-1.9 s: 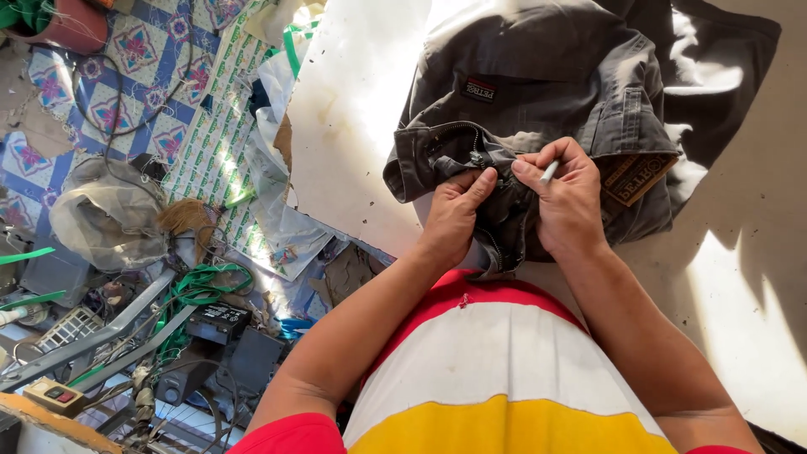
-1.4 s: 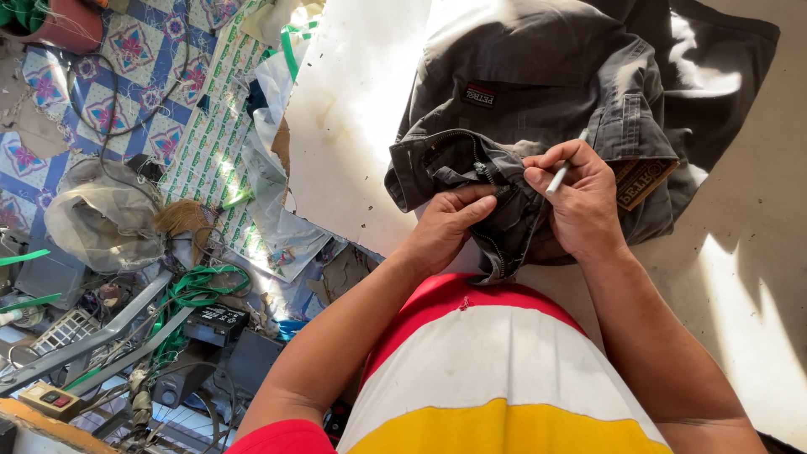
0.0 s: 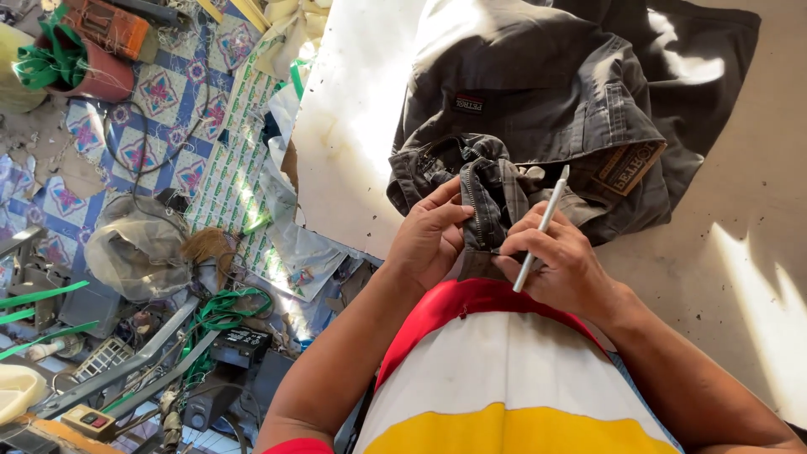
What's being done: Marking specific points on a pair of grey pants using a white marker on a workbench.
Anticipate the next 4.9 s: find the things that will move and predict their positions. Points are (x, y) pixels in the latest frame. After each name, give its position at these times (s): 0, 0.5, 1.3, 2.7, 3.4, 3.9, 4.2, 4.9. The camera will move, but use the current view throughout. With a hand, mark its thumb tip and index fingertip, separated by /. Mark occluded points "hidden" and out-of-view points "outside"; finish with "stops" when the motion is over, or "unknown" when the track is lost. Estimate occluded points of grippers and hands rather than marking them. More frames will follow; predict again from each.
grey pants: (552, 113) (541, 109) (543, 110) (527, 123) (542, 113) stops
white marker pen: (541, 230) (540, 210) (556, 212) (502, 223) (517, 201) (538, 226) (530, 224) (553, 182)
left hand: (473, 213)/(477, 174) (462, 203)/(462, 181) (475, 196)/(470, 187) (431, 249)/(430, 217) (461, 259)/(455, 185) (487, 260)/(475, 187) (482, 219)/(486, 223) (563, 261)/(517, 165)
right hand: (494, 254)/(498, 254) (498, 228)/(499, 221) (512, 239)/(519, 232) (481, 218)/(469, 214) (485, 198)/(473, 215) (498, 216)/(502, 215) (490, 224)/(491, 222) (507, 217)/(509, 218)

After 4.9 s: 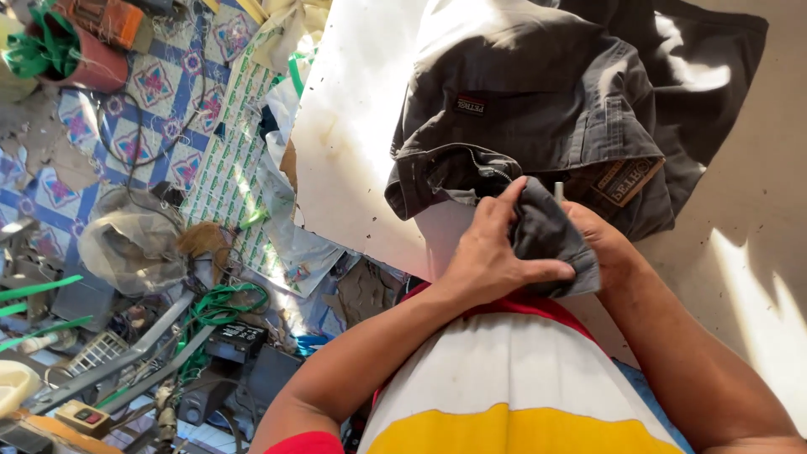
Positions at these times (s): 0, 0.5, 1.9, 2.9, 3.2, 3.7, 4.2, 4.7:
grey pants: (552, 120) (555, 116) (551, 119) (535, 110) (534, 114) (535, 114) (534, 113) (531, 106)
white marker pen: (559, 194) (584, 196) (506, 275) (479, 241) (484, 252) (494, 163) (488, 157) (496, 139)
left hand: (568, 276)/(522, 176) (485, 204)/(477, 153) (477, 247)/(467, 242) (476, 208)/(468, 196) (474, 210)/(470, 199) (450, 190)/(448, 176) (464, 180)/(454, 175) (464, 169)/(460, 159)
right hand: (511, 228)/(513, 229) (555, 204)/(538, 209) (499, 278)/(481, 272) (474, 219)/(459, 221) (475, 225)/(460, 222) (459, 169)/(465, 147) (455, 170)/(459, 163) (458, 138)/(471, 152)

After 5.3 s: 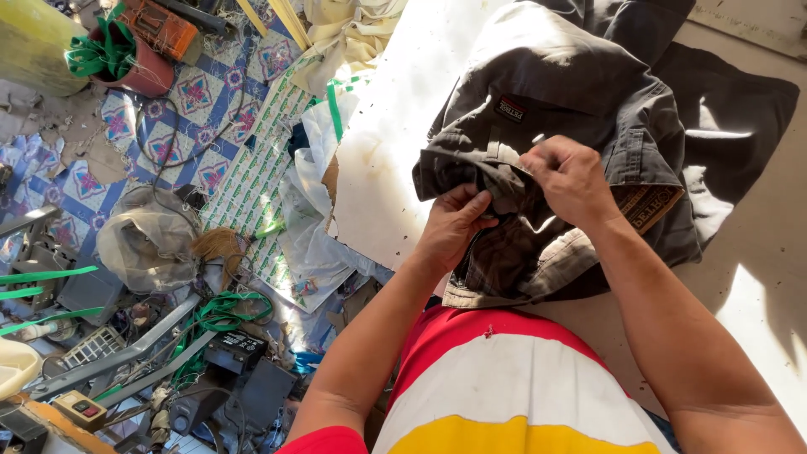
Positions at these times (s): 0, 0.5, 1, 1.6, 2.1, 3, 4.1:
white marker pen: (541, 144) (514, 219) (536, 199) (564, 160) (491, 265) (540, 209) (577, 214)
left hand: (489, 193)/(490, 193) (484, 209)/(482, 201) (511, 216)/(503, 201) (510, 195)/(516, 183) (475, 169)/(483, 130) (509, 230)/(502, 208) (539, 208)/(521, 194)
right hand: (522, 159)/(524, 166) (498, 212)/(501, 219) (514, 211)/(511, 195) (539, 154)/(532, 159) (481, 279)/(476, 245) (531, 217)/(529, 209) (560, 173)/(563, 182)

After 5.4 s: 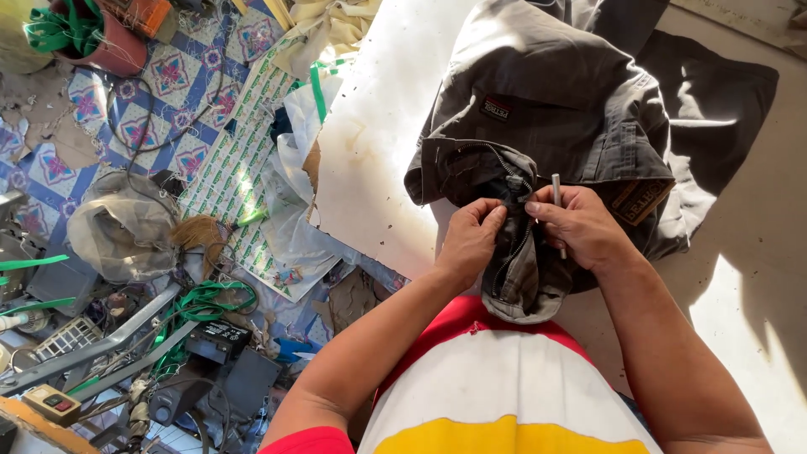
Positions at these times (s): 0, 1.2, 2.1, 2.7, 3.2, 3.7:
grey pants: (557, 139) (565, 145) (568, 149) (561, 152) (563, 145) (566, 160)
white marker pen: (559, 214) (556, 223) (541, 238) (543, 233) (540, 256) (507, 240)
left hand: (504, 204)/(513, 206) (496, 215)/(488, 203) (482, 223)/(476, 212) (477, 238)/(473, 233) (474, 234)/(475, 232) (474, 284)/(451, 251)
right hand: (527, 207)/(531, 210) (535, 239)/(530, 222) (515, 239)/(535, 247) (536, 229)/(524, 223) (508, 252)/(508, 241) (486, 231)/(481, 227)

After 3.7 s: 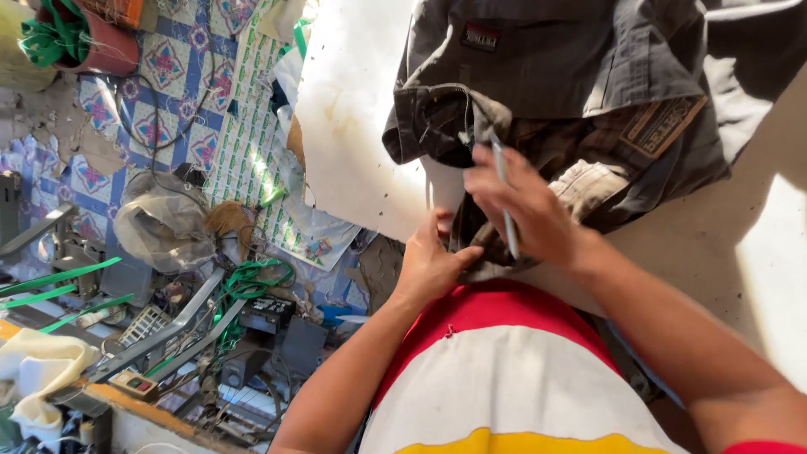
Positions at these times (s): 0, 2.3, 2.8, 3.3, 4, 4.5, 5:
grey pants: (567, 88) (647, 128) (634, 35) (617, 57) (620, 39) (613, 52) (613, 46)
white marker pen: (504, 195) hidden (629, 200) (591, 176) (607, 148) (582, 166) (565, 205)
left hand: (479, 245)/(452, 212) (526, 179)/(559, 143) (576, 148)/(574, 100) (523, 146)/(545, 124) (547, 105)/(547, 99) (510, 133)/(542, 119) (512, 150)/(543, 147)
right hand: (480, 189)/(473, 185) outside (582, 205)/(600, 182) (566, 175)/(567, 175) (576, 150)/(578, 150) (547, 175)/(559, 168) (546, 203)/(557, 203)

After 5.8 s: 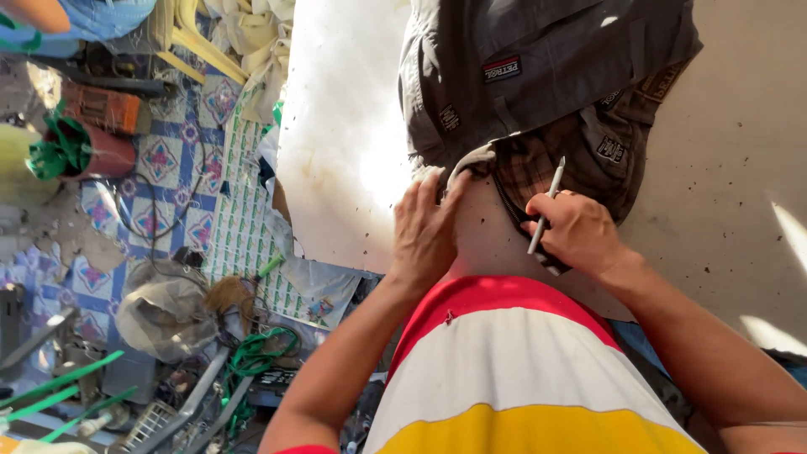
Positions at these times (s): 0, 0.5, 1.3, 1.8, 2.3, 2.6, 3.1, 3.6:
grey pants: (545, 82) (570, 73) (572, 70) (566, 91) stops
white marker pen: (546, 206) (574, 235) (540, 120) (548, 142) (520, 159) (537, 145) (542, 144) (536, 115)
left hand: (440, 215)/(466, 173) (505, 95)/(492, 88) (435, 146)/(460, 91) (450, 155)/(450, 104) (444, 147)/(446, 112) (443, 150)/(443, 116) (447, 157)/(440, 114) (453, 161)/(441, 112)
right hand: (527, 223)/(534, 212) (572, 250)/(555, 239) (511, 146)/(519, 137) (516, 165)/(522, 156) (474, 164)/(482, 161) (493, 150)/(502, 144) (498, 166)/(496, 139) (500, 158)/(499, 140)

